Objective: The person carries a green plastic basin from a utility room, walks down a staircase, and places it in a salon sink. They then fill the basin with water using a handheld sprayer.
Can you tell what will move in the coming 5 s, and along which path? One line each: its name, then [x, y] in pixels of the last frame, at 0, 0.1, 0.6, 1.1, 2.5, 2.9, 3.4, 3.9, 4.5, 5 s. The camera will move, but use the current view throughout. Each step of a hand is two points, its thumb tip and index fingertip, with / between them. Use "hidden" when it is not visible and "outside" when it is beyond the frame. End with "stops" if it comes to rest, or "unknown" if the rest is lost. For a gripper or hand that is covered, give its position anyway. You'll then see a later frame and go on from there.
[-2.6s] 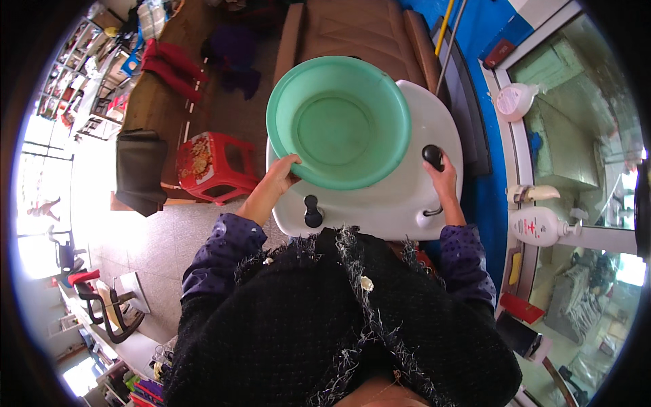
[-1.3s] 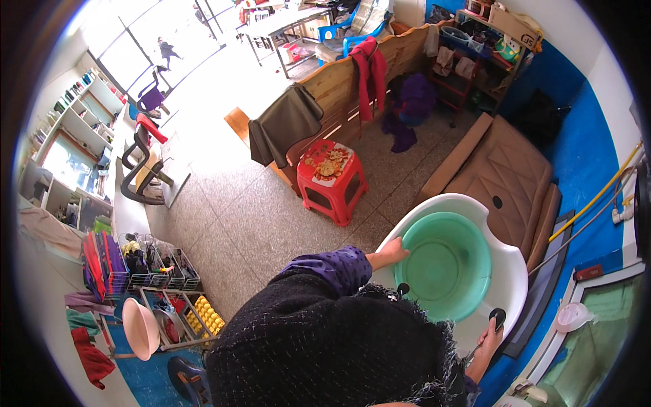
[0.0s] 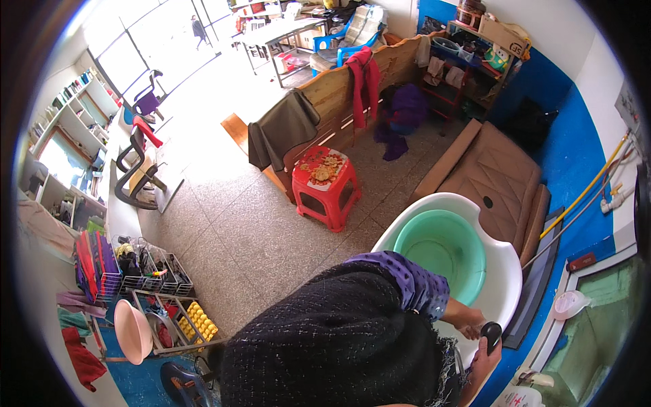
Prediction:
black handheld sprayer: [491, 335] [489, 339] [488, 338] [489, 333] [493, 309] [489, 307] [495, 306] [494, 287] [491, 296] [476, 292]
left hand: [486, 326]/[485, 332] [488, 331]/[486, 337] [484, 325]/[479, 330] [483, 322]/[479, 326] [491, 298]/[492, 305] [477, 308]/[488, 308] [493, 287]/[488, 297] [505, 284]/[497, 288] [507, 285]/[496, 293] [487, 278]/[479, 291]
right hand: [484, 337]/[492, 332] [481, 342]/[490, 336] [481, 342]/[489, 336] [482, 337]/[490, 330] [486, 312]/[498, 306] [483, 309]/[494, 305] [487, 306]/[499, 302] [486, 292]/[505, 296] [505, 291]/[501, 285] [491, 290]/[488, 282]

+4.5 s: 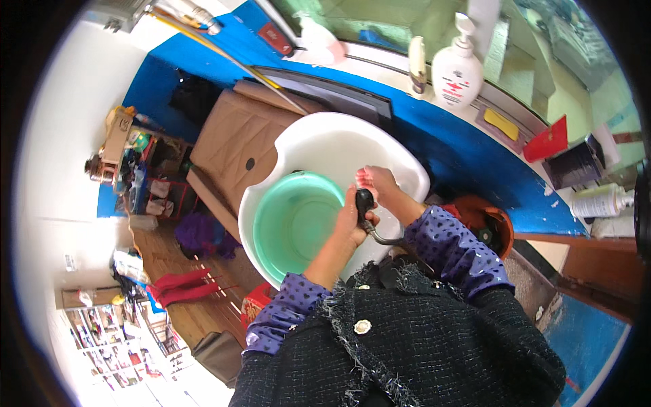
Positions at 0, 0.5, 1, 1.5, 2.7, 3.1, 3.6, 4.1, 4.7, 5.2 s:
black handheld sprayer: [364, 203] [362, 220] [385, 225] [393, 230] [326, 263] [333, 234] [345, 241] [342, 244] [339, 266] [340, 263]
left hand: [350, 184]/[362, 195] [346, 207]/[362, 214] [376, 203]/[388, 204] [413, 216]/[411, 208] [330, 228]/[334, 225] [321, 233]/[332, 226] [336, 237]/[343, 234] [334, 240]/[338, 245] [328, 233]/[338, 230] [333, 232]/[340, 234]
right hand: [365, 168]/[358, 173] [357, 206]/[351, 203] [397, 241]/[390, 212] [405, 246]/[396, 218] [336, 271]/[327, 255] [338, 251]/[332, 235] [344, 213]/[344, 221] [336, 234]/[332, 236] [351, 274]/[332, 251] [351, 274]/[334, 249]

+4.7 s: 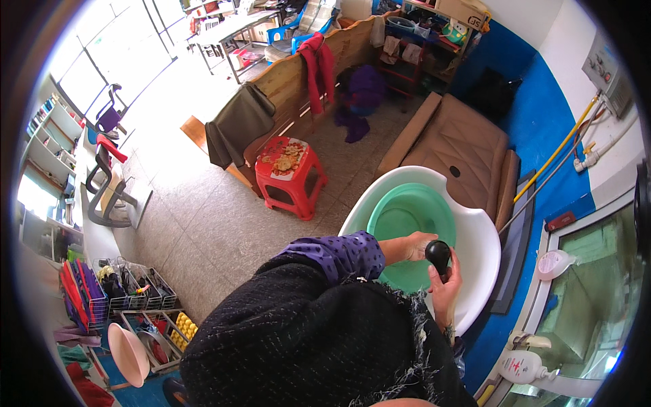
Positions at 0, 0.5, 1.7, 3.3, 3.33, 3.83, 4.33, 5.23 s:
green plastic basin: [411, 234] [411, 234] [411, 234] [430, 233] [430, 233] [441, 230] [454, 259] [479, 249]
black handheld sprayer: [438, 256] [444, 258] [457, 238] [430, 261] [433, 260] [444, 255] hidden hidden
left hand: [438, 234]/[440, 242] [432, 235]/[429, 242] [414, 212]/[412, 212] [392, 231]/[390, 227] [393, 231]/[390, 226] [413, 235]/[405, 229] [417, 236]/[404, 231] [272, 234]/[263, 217]
right hand: [433, 269]/[451, 249] [436, 269]/[454, 252] [450, 246]/[462, 236] [450, 279]/[459, 277] [450, 278]/[460, 275] [436, 271]/[444, 262] [446, 268]/[452, 258] [370, 192]/[372, 177]

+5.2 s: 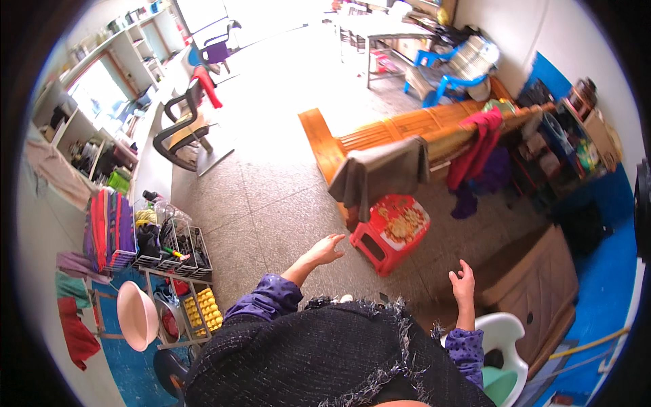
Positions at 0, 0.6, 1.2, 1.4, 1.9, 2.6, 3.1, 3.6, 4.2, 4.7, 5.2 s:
red garment: [476, 146] [479, 153] [484, 166] [488, 167] [305, 130] [229, 374] outside outside hidden hidden hidden
left hand: [344, 256]/[345, 236] [300, 271]/[292, 262] [317, 295]/[308, 288] [317, 294]/[308, 287] [282, 280]/[263, 267] [255, 392]/[249, 392] outside outside unknown
right hand: [452, 277]/[462, 264] [472, 175]/[481, 166] [501, 154]/[501, 159] [518, 118]/[519, 120] [273, 160]/[271, 151] [194, 338]/[189, 336] outside unknown

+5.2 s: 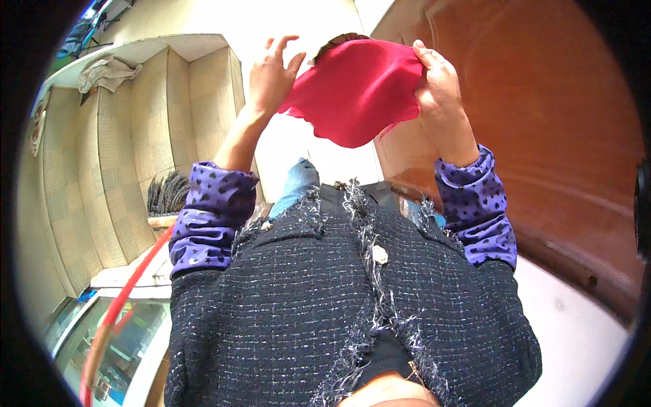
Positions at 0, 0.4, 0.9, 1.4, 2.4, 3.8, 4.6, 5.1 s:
red garment: [353, 90] [375, 61] [405, 59] [415, 86] [398, 113] [388, 120] [355, 120] [423, 83]
brown wooden door: [519, 132] [519, 132] [519, 132] [519, 132] [519, 132] [519, 132] [577, 164] [568, 195]
left hand: [308, 59]/[300, 46] [376, 140]/[374, 119] [409, 113]/[410, 87] [364, 139]/[365, 138] [364, 100]/[365, 97] [442, 72]/[449, 69] [408, 63]/[418, 60] [503, 34]/[520, 32]
right hand: [418, 45]/[415, 48] [464, 28]/[460, 23] unknown

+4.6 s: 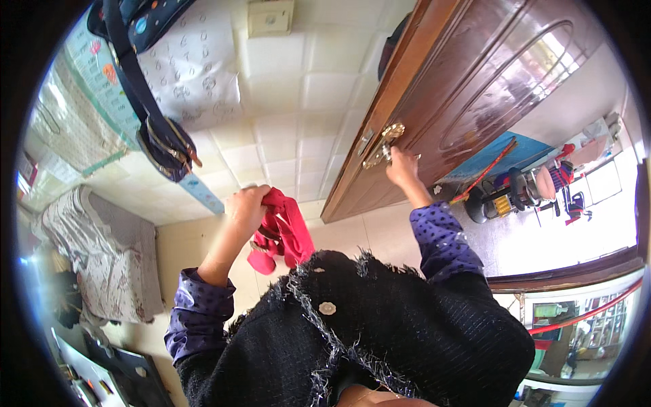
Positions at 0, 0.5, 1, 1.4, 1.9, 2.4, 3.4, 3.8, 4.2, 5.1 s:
red garment: [282, 232] [296, 172] [433, 113] [449, 127] [352, 182] [352, 182] hidden hidden hidden hidden
brown wooden door: [478, 102] [492, 138] [562, 157] [550, 151] [465, 125] [463, 79] [427, 119] [420, 71] [411, 100] [411, 100]
small navy shoulder bag: [167, 149] [167, 149] [167, 149] [167, 149] [167, 149] [170, 163] [169, 178] [275, 227] [383, 267] [410, 269]
left hand: [260, 205]/[264, 193] [286, 118]/[295, 97] [483, 44]/[490, 26] [527, 86]/[532, 78] [464, 76]/[466, 58] unknown
right hand: [391, 156]/[391, 148] [414, 227]/[414, 219] [424, 251]/[422, 243] [405, 257]/[402, 247] [383, 244]/[382, 235] [358, 198]/[364, 185] [368, 189]/[372, 174] [332, 195]/[332, 174] [381, 256]/[383, 239] [502, 235]/[508, 229]

